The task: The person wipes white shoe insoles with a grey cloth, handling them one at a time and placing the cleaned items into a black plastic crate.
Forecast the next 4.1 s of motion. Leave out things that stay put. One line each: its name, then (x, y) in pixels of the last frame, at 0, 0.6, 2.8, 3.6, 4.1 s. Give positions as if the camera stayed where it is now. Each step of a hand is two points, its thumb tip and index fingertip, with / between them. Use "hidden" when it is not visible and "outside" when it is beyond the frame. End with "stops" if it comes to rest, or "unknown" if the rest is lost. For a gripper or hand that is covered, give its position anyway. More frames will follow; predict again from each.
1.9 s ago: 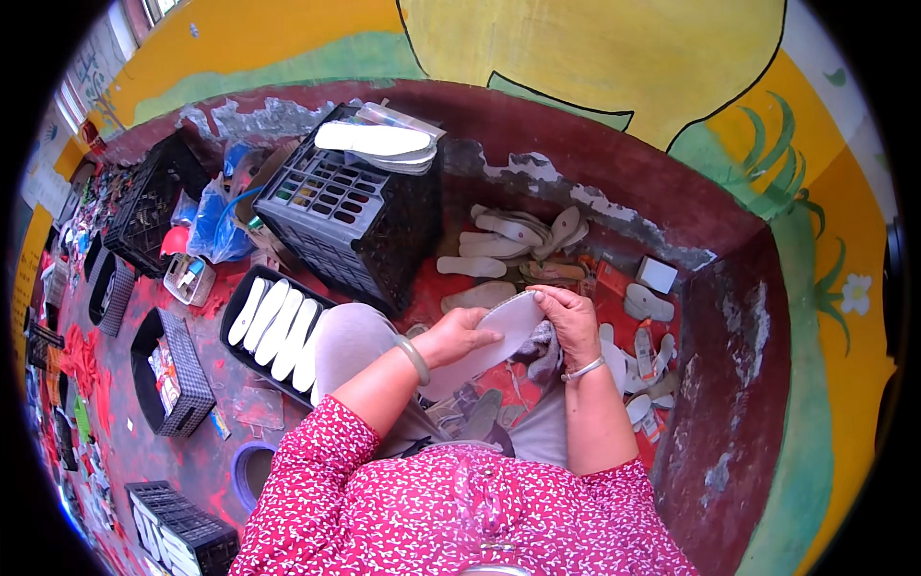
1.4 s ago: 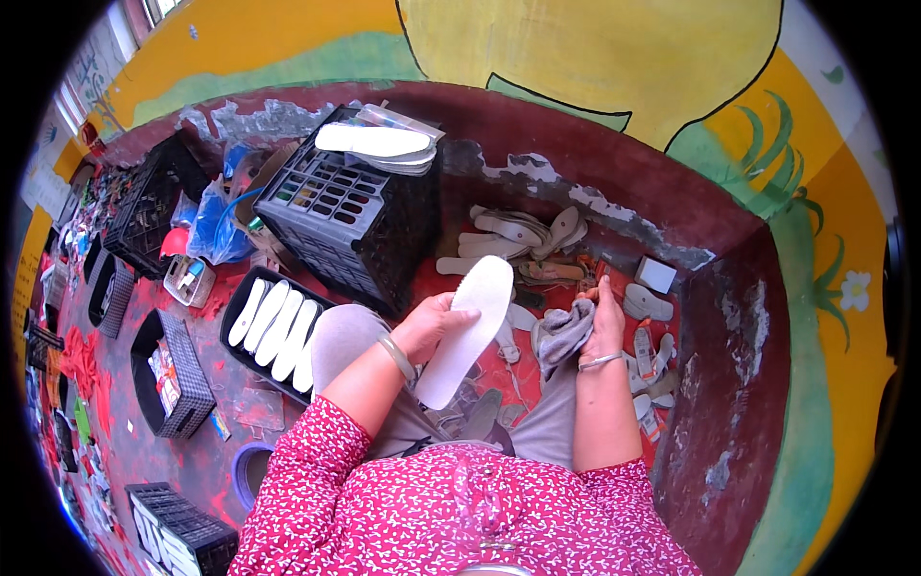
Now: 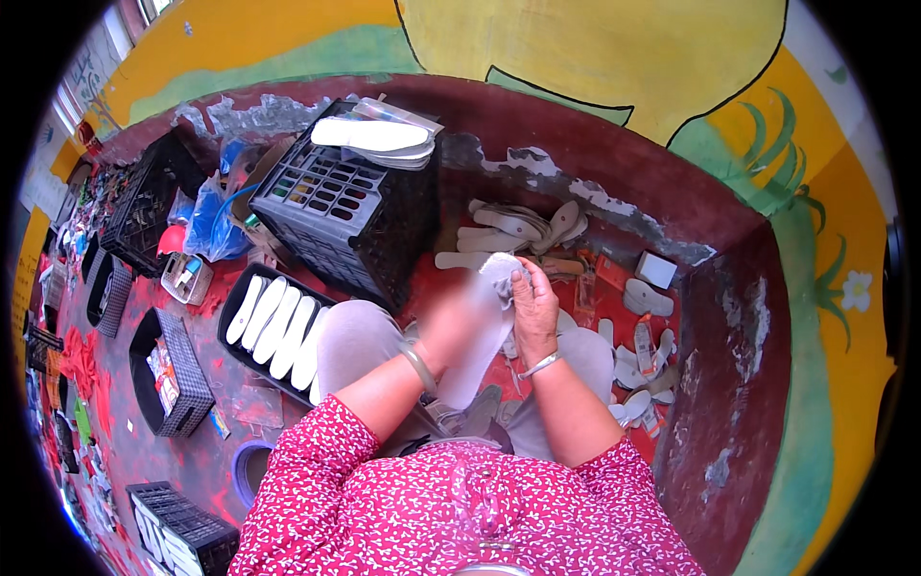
white shoe insole: (479, 330) (446, 288) (478, 326) (487, 341) (475, 330)
grey cloth: (505, 292) (461, 324) (564, 290) (522, 301) (553, 290)
left hand: (483, 308)/(489, 296) (434, 266)/(436, 260) (495, 310)/(497, 304) (503, 328)/(507, 321) (489, 315)/(493, 307)
right hand: (512, 273)/(511, 261) (459, 315)/(467, 297) (589, 273)/(580, 261) (528, 276)/(530, 271) (583, 264)/(570, 260)

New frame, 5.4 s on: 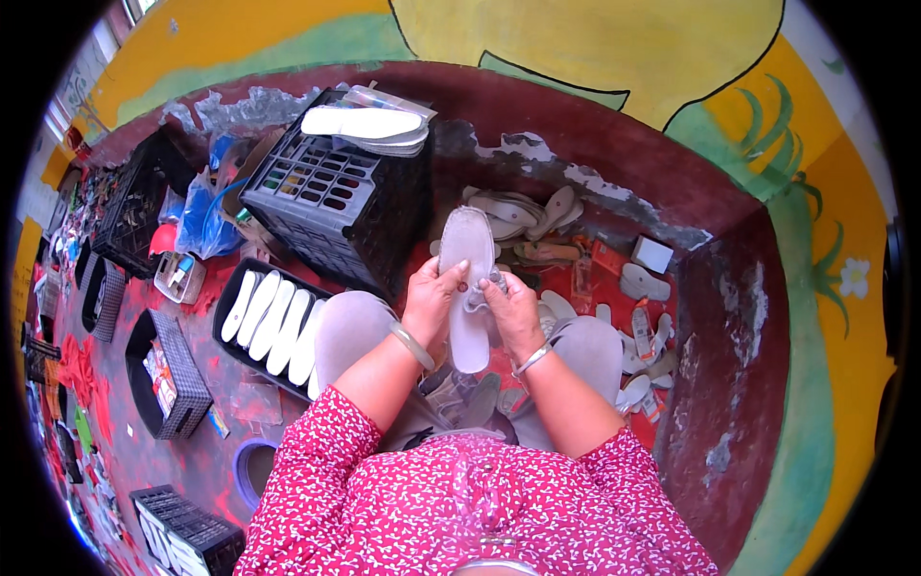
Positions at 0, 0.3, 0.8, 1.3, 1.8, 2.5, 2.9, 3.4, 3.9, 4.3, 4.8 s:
white shoe insole: (469, 288) (449, 271) (434, 260) (445, 262) (479, 300) (431, 262) (433, 255) (490, 325) (483, 309) (485, 326) (528, 249)
grey cloth: (485, 292) (475, 312) (476, 326) (536, 306) (504, 275) (471, 327) (501, 323) (488, 297) (561, 279) (534, 282) (555, 298)
left hand: (463, 261)/(464, 260) (441, 243)/(442, 238) (421, 229)/(422, 222) (439, 236)/(443, 235) (483, 278)/(487, 273) (417, 232)/(420, 226) (417, 230)/(422, 225) (497, 303)/(504, 279) (486, 295)/(496, 267) (493, 315)/(507, 291) (446, 246)/(462, 238)
right hand: (479, 283)/(475, 281) (468, 301)/(465, 299) (468, 319)/(467, 312) (544, 280)/(534, 270) (504, 268)/(506, 242) (470, 328)/(463, 320) (504, 316)/(496, 306) (506, 304)/(494, 275) (579, 257)/(577, 245) (536, 277)/(534, 253) (602, 264)/(596, 256)

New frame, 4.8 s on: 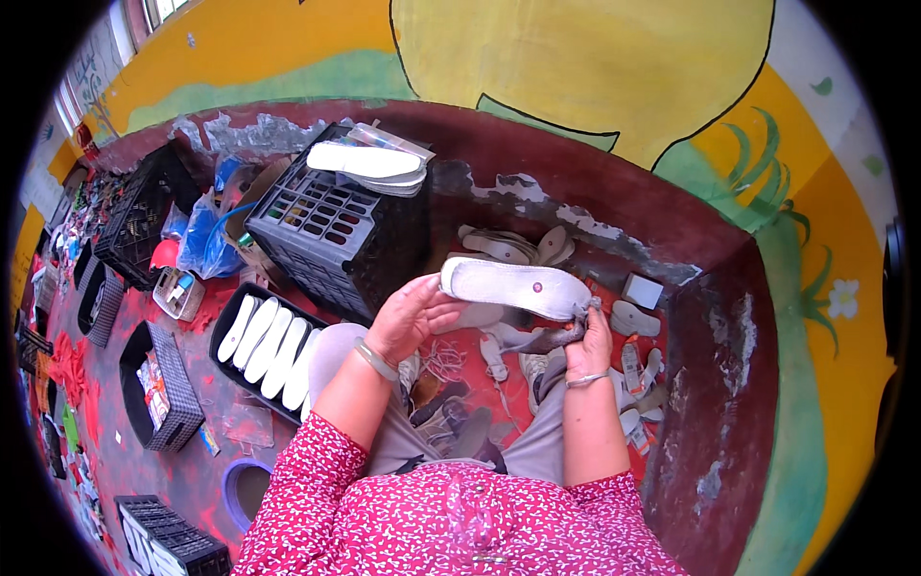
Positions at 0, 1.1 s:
white shoe insole: (517, 288) (459, 311)
grey cloth: (543, 334) (485, 322)
right hand: (588, 301)/(582, 293) (496, 332)/(499, 303)

